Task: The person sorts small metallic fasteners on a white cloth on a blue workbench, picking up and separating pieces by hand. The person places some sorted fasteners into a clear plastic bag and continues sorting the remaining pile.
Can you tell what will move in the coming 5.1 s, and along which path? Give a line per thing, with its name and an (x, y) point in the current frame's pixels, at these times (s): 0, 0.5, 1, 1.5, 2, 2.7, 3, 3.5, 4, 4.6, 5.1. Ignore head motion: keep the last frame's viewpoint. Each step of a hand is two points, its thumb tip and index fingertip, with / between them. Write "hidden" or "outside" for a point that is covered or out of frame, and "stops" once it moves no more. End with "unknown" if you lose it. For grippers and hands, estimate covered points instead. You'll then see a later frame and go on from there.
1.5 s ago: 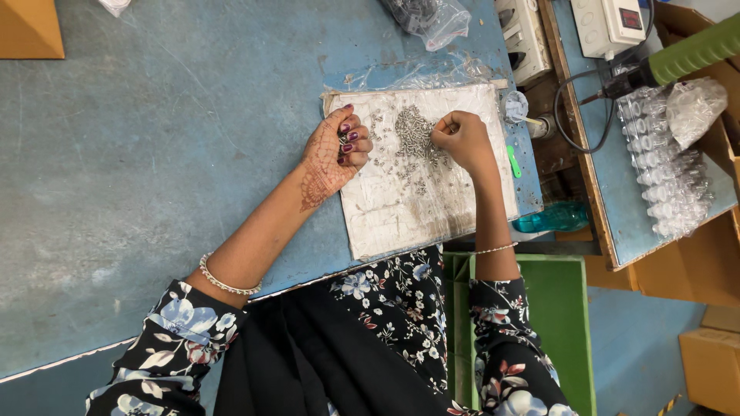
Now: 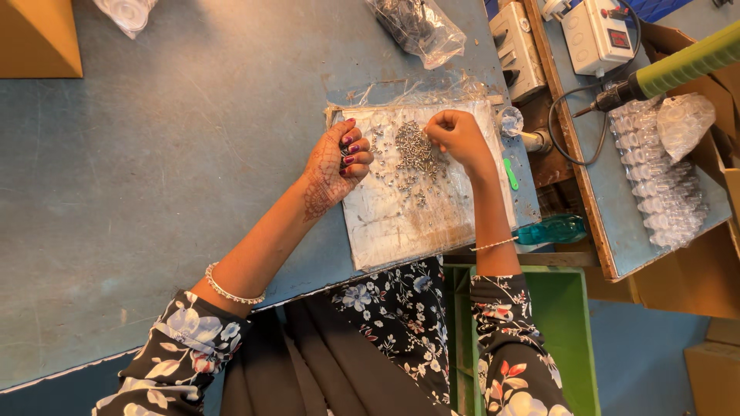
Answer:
handful of small metal screws: (345, 154) (326, 155) (343, 160) (342, 152) (350, 153) (354, 148) (354, 147) (353, 147) (354, 148) (352, 147) (344, 151)
left hand: (352, 120)/(342, 142) (337, 120)/(324, 142) (348, 135)/(363, 142) (348, 121)/(344, 140) (358, 125)/(350, 144) (359, 118)/(354, 138) (359, 117)/(354, 138) (360, 118)/(354, 139) (361, 118)/(354, 139) (360, 118)/(354, 139) (355, 120)/(346, 140)
right hand: (426, 129)/(426, 131) (400, 124)/(402, 119) (394, 128)/(398, 126) (428, 144)/(421, 139) (420, 162)/(423, 159) (443, 141)/(439, 134) (430, 137)/(423, 133) (427, 136)/(426, 130) (427, 138)/(429, 135) (452, 124)/(449, 117) (420, 133)/(424, 131)

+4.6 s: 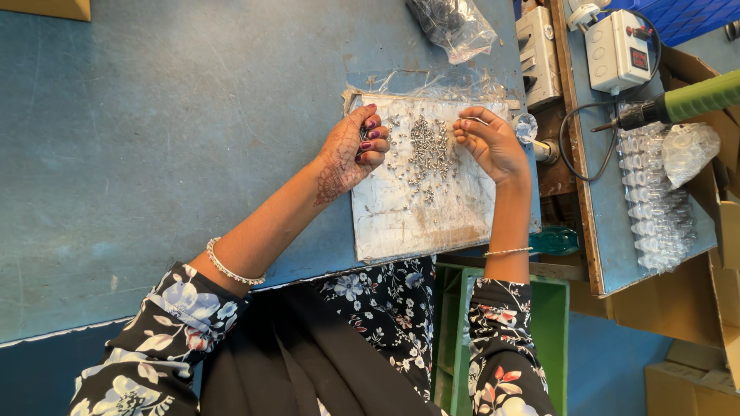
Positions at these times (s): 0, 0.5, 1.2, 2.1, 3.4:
right hand: (466, 123)/(463, 115) (431, 128)/(435, 127) (432, 121)/(432, 122) (440, 153)/(441, 148) (443, 145)/(444, 140)

